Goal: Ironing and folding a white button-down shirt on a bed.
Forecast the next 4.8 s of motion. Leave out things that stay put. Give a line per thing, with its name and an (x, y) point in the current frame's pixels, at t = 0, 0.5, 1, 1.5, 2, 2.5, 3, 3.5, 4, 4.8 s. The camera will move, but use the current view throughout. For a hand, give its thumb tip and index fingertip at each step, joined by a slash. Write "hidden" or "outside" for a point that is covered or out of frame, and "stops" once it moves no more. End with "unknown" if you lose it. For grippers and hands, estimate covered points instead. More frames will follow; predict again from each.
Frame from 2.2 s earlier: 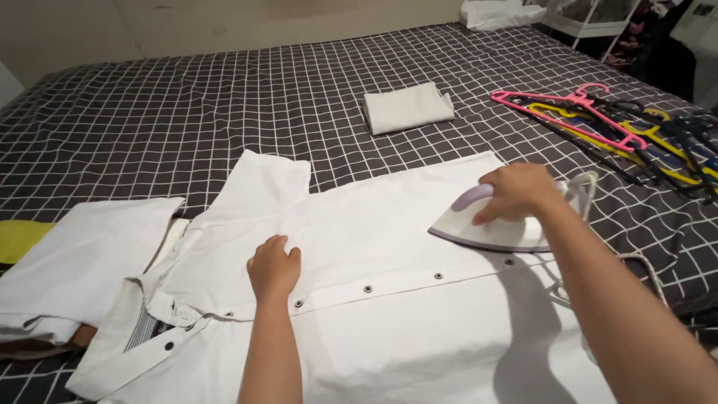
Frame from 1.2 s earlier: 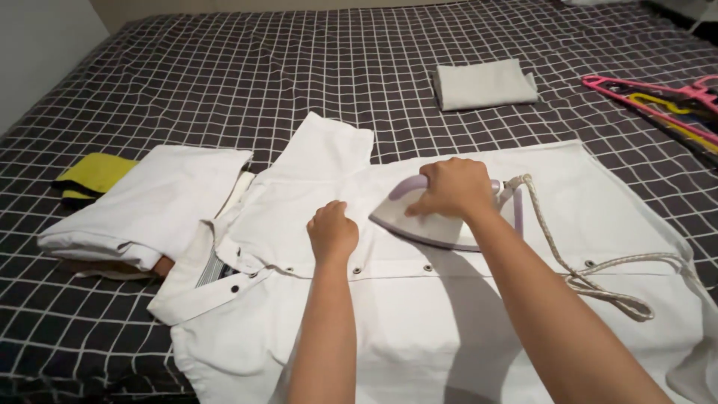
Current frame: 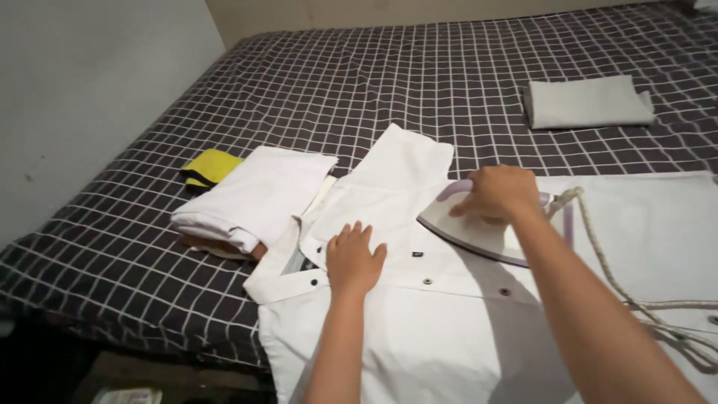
white and purple iron: (491, 229) (475, 252) (430, 238) (427, 229) (442, 245) (442, 230) (443, 226) (567, 234) outside outside
left hand: (383, 246)/(367, 226) (372, 244)/(365, 230) (364, 245)/(356, 226) (363, 245)/(355, 226) (363, 247)/(356, 231) (363, 248)/(356, 233) (363, 246)/(356, 230) (363, 245)/(356, 231) (360, 247)/(354, 234) (355, 249)/(351, 234)
right hand: (451, 220)/(474, 198) (454, 245)/(458, 203) (403, 234)/(424, 212) (394, 221)/(419, 202) (406, 240)/(428, 217) (404, 225)/(426, 208) (402, 220)/(427, 199) (510, 213)/(540, 200) outside outside

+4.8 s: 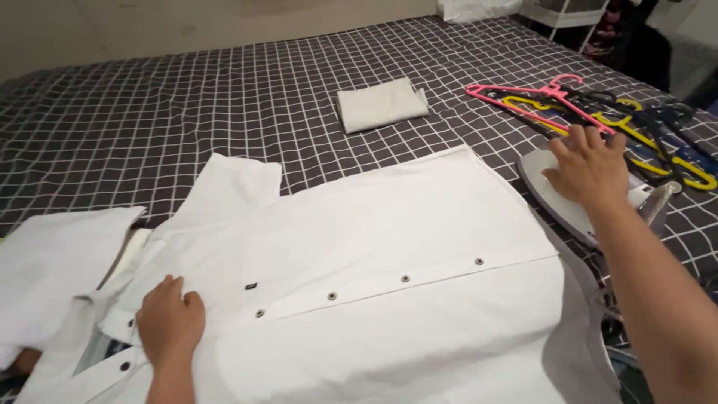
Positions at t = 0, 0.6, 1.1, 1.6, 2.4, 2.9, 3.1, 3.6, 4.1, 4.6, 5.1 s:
white and purple iron: (586, 200) (527, 199) (527, 199) (527, 199) (527, 199) (527, 199) (527, 199) (527, 199) (527, 199) hidden hidden
white button-down shirt: (337, 294) (337, 294) (337, 294) (340, 297) (339, 300) (338, 275) (342, 282) (343, 274) (325, 231) (327, 233) (320, 236)
left hand: (185, 296)/(178, 281) (154, 343)/(160, 331) outside/(95, 400) outside (49, 394)/(38, 397) (85, 308)/(95, 295) (92, 347)/(121, 318) (89, 354)/(114, 331) (132, 266)/(138, 244) (167, 262)/(165, 242) (124, 224)/(125, 222)
right hand: (544, 173)/(557, 145) (528, 234)/(559, 241) (532, 250)/(534, 235) (536, 245)/(529, 207) (527, 226)/(526, 221) (480, 203)/(482, 196) (457, 267)/(450, 244) (453, 331)/(439, 309) (458, 163)/(455, 154) (448, 174)/(447, 167) (442, 166)/(444, 162)

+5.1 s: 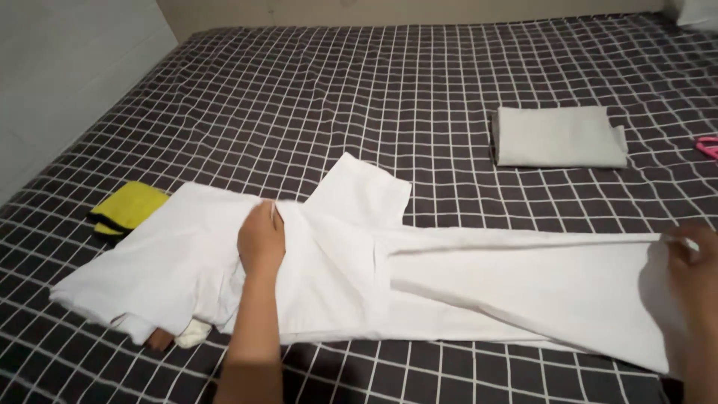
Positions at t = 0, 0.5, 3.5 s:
left hand: (275, 210)/(276, 208) (307, 250)/(287, 239) (301, 222)/(292, 221)
right hand: (648, 257)/(654, 253) (661, 252)/(661, 247) (660, 238)/(667, 232)

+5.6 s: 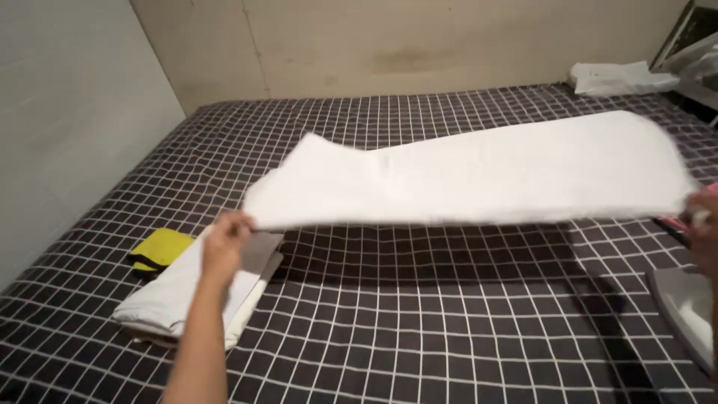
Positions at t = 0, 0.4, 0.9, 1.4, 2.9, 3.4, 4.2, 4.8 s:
white and purple iron: (687, 309) (687, 309) (687, 309) (687, 309) (665, 263) (481, 285) (458, 267) (492, 256)
white button-down shirt: (460, 180) (448, 281) stops
left hand: (248, 229)/(252, 222) (275, 333)/(284, 326) (323, 313)/(319, 303) (423, 280)/(414, 260) (396, 271)/(389, 263) (397, 281)/(393, 270) (402, 279)/(392, 265) (421, 282)/(407, 264)

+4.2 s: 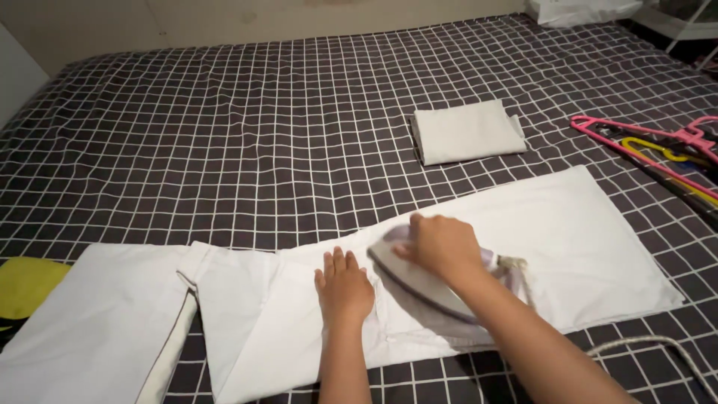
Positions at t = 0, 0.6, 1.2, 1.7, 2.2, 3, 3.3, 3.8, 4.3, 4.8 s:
white and purple iron: (443, 278) (485, 259) (488, 273) (623, 248) (712, 268) (684, 250) stops
white button-down shirt: (426, 286) (426, 286) (426, 286) (426, 286) (426, 286) (426, 286) (426, 286) (426, 286) (430, 279) (392, 306)
left hand: (362, 270)/(348, 252) (386, 273)/(366, 250) (382, 275)/(369, 249) (383, 276)/(370, 250) (380, 277)/(369, 251) (374, 273)/(368, 245) (297, 264)/(286, 255) (223, 306)/(207, 314) (227, 301)/(223, 273) (183, 246)/(164, 201)
right hand: (396, 250)/(422, 231) (433, 238)/(466, 221) (440, 252)/(470, 236) (571, 206)/(622, 196) (656, 217)/outside (388, 276)/(391, 242) (362, 316)/(353, 283) (359, 319)/(353, 287) (359, 326)/(354, 289) (294, 346)/(290, 301)

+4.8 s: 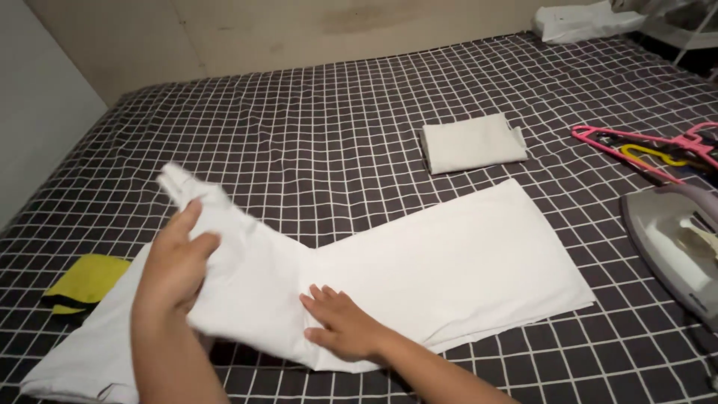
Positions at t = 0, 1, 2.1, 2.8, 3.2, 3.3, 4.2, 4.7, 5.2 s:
white button-down shirt: (387, 281) (448, 269) (460, 277) (460, 277) (463, 277) (464, 280) (519, 243) (523, 245) (508, 256)
left hand: (219, 236)/(204, 201) (448, 281)/(429, 247) (379, 270)/(364, 250) (370, 290)/(348, 264) (379, 308)/(372, 283) (382, 310)/(376, 278) (578, 220)/(524, 185) (498, 187)/(486, 168) (458, 208)/(441, 212)
right hand: (309, 329)/(307, 292) (508, 228)/(490, 225) (399, 262)/(404, 229) (441, 245)/(454, 225) (449, 221)/(430, 214) (451, 221)/(431, 216) (602, 206)/(549, 217) (583, 260)/(581, 253) (568, 251)/(570, 248)

